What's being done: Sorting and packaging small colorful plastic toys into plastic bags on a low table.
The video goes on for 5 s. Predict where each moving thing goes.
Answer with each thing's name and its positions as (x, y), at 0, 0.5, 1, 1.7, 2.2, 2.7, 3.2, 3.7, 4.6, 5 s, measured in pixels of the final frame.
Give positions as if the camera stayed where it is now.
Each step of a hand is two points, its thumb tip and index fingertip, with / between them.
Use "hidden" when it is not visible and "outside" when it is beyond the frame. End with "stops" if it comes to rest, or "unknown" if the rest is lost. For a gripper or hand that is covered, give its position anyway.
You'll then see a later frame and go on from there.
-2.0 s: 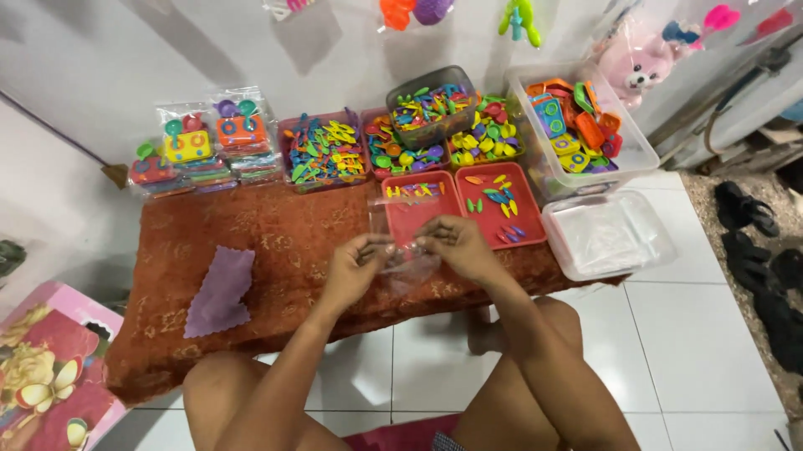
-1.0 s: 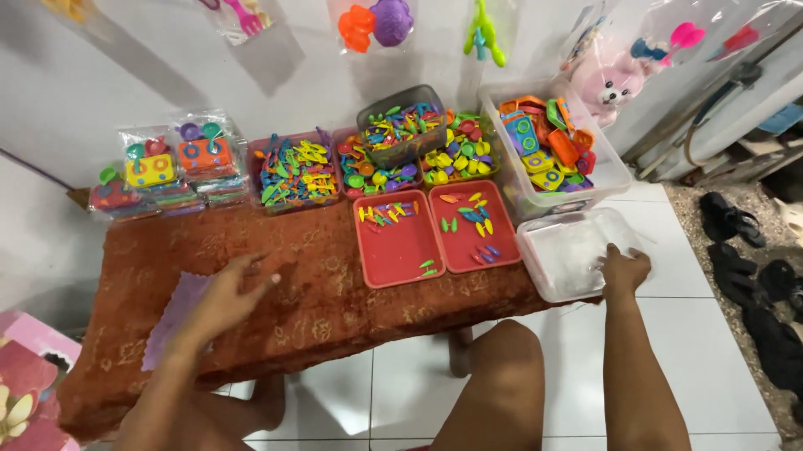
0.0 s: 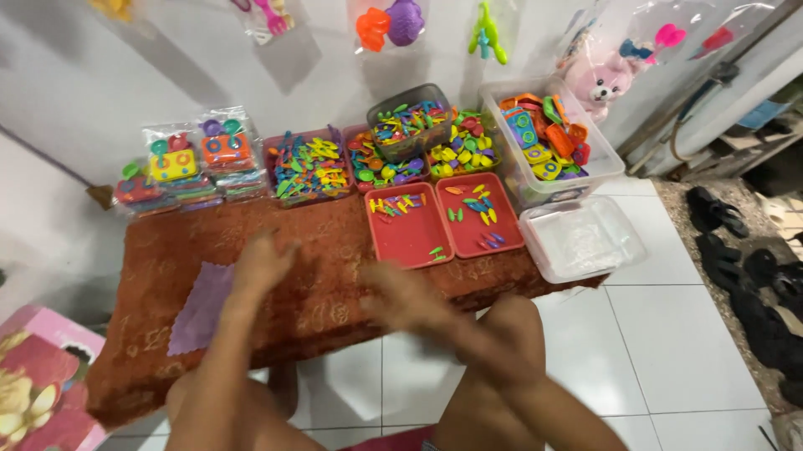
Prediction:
purple and white cloth: (201, 308) (187, 303) (255, 259) (318, 232) (322, 235) (345, 250) (313, 311) (322, 328) (329, 390) (377, 381)
yellow toy stove: (546, 170) (546, 170) (546, 170) (548, 161) (549, 154) (334, 260) (349, 329) (309, 341) (354, 402) (352, 385)
left hand: (296, 244)/(276, 231) (231, 305)/(211, 300) (219, 249)/(231, 245) (276, 228)/(291, 223) (291, 232)/(305, 223) (319, 250)/(331, 253) (336, 315)/(336, 315) (319, 341)/(322, 311) (337, 359)/(367, 339) (337, 337)/(364, 337)
right hand: (378, 308)/(367, 279) (539, 179)/(546, 171) (545, 169)/(548, 165) (527, 178)/(555, 159) (561, 154)/(570, 145) (340, 302)/(342, 275) (367, 328)/(348, 326) (342, 367)/(352, 337) (354, 395)/(345, 347) (415, 332)/(411, 344)

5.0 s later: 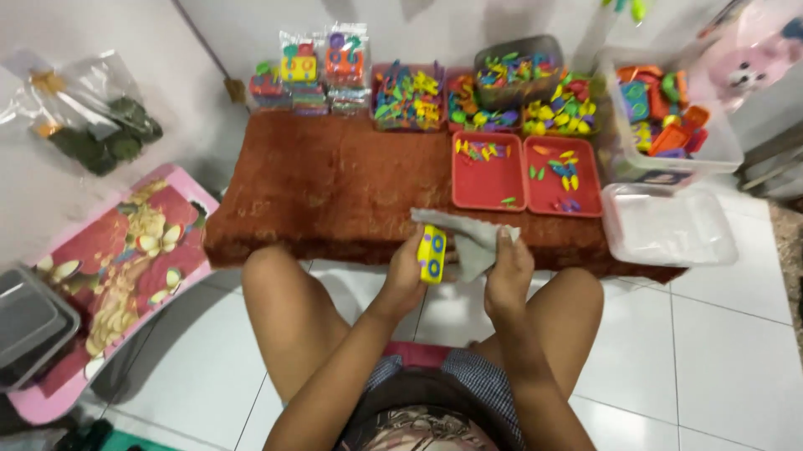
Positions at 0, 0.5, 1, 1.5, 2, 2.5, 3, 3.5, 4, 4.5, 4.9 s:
purple and white cloth: (470, 238) (432, 223) (426, 220) (442, 215) (425, 233) (435, 232) (433, 227) (461, 227) (432, 237) stops
yellow toy stove: (433, 254) (428, 258) (430, 259) (433, 260) (420, 272) (428, 281) (424, 256) (439, 245) (421, 261) hidden hidden
left hand: (424, 219)/(443, 230) (422, 247)/(438, 236) (428, 242)/(447, 236) (427, 237)/(441, 220) (417, 245)/(438, 234) (423, 249)/(449, 243) (435, 256)/(445, 235) (455, 261)/(454, 219) (412, 237)/(440, 225) (422, 242)/(444, 221) (412, 240)/(440, 226)
right hand: (494, 234)/(486, 244) (431, 270)/(432, 240) (437, 266)/(424, 257) (443, 260)/(431, 273) (428, 273)/(431, 241) (428, 274)/(429, 240) (443, 263)/(435, 239) (458, 247)/(460, 235) (427, 276)/(426, 241) (431, 277)/(429, 239) (429, 279)/(423, 240)

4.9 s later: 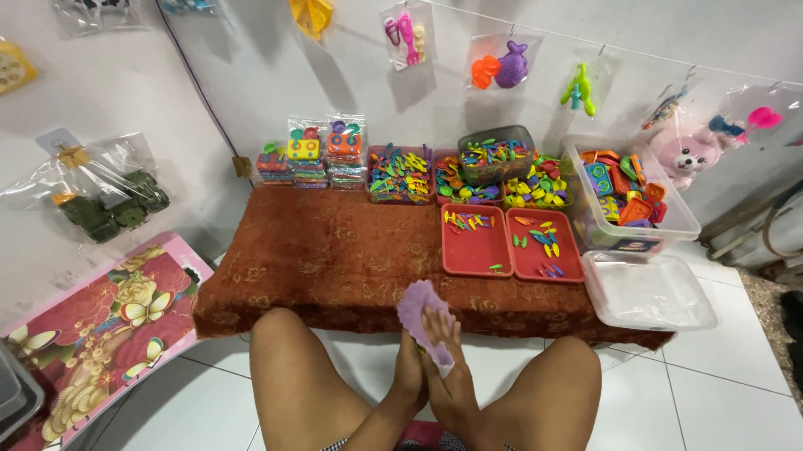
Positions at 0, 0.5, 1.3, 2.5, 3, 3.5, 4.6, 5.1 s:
left hand: (408, 321)/(435, 308) (412, 331)/(430, 320) (405, 327)/(427, 311) (430, 341)/(437, 318) (429, 337)/(440, 312) (430, 335)/(434, 311) (421, 335)/(431, 312) (418, 332)/(431, 311)
right hand: (426, 360)/(419, 321) (422, 360)/(423, 321) (424, 348)/(426, 309) (435, 347)/(438, 308) (429, 356)/(434, 320) (435, 347)/(433, 321) (432, 346)/(432, 313) (425, 347)/(430, 307)

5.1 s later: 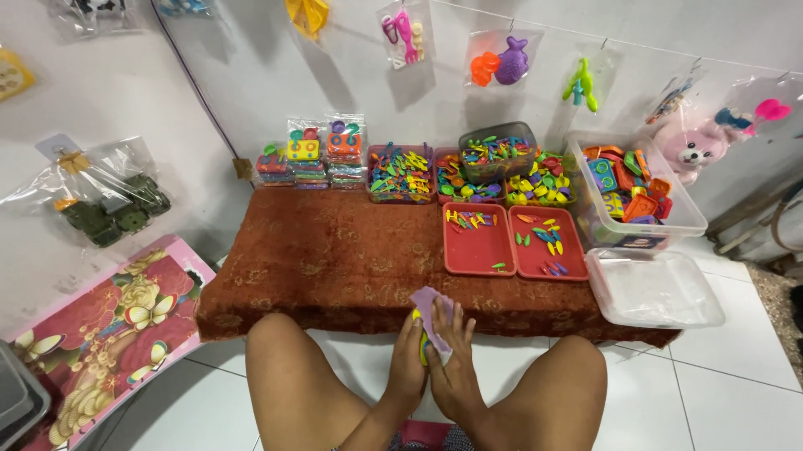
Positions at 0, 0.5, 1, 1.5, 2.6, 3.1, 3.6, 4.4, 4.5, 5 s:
yellow toy stove: (423, 341) (414, 343) (424, 334) (407, 328) hidden (425, 354) (412, 340) (417, 327) (420, 344) (425, 341)
left hand: (419, 333)/(432, 312) (409, 321)/(429, 308) (415, 320)/(426, 300) (397, 312)/(410, 290) (424, 338)/(435, 323) (421, 342)/(431, 345) (400, 318)/(425, 326) (405, 301)/(424, 313) (411, 303)/(425, 317) (414, 322)/(428, 298)
right hand: (426, 349)/(431, 308) (421, 355)/(420, 316) (427, 356)/(429, 317) (422, 366)/(417, 332) (433, 349)/(428, 315) (432, 350)/(425, 321) (420, 352)/(422, 316) (427, 353)/(424, 318) (425, 354)/(420, 317) (436, 353)/(434, 321)

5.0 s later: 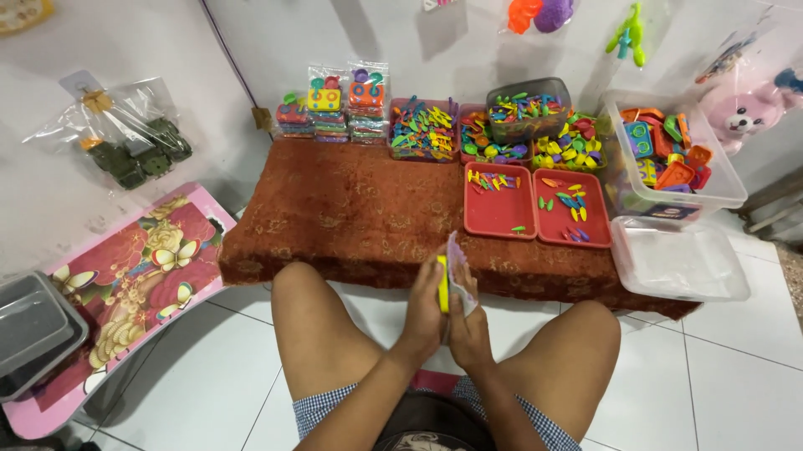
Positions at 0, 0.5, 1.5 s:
purple and white cloth: (458, 269) (445, 285) (436, 285)
left hand: (434, 266)/(448, 243) (424, 262)/(432, 244) (410, 266)/(434, 259)
right hand: (453, 297)/(452, 267) (434, 321)/(435, 286) (434, 326)/(434, 290)

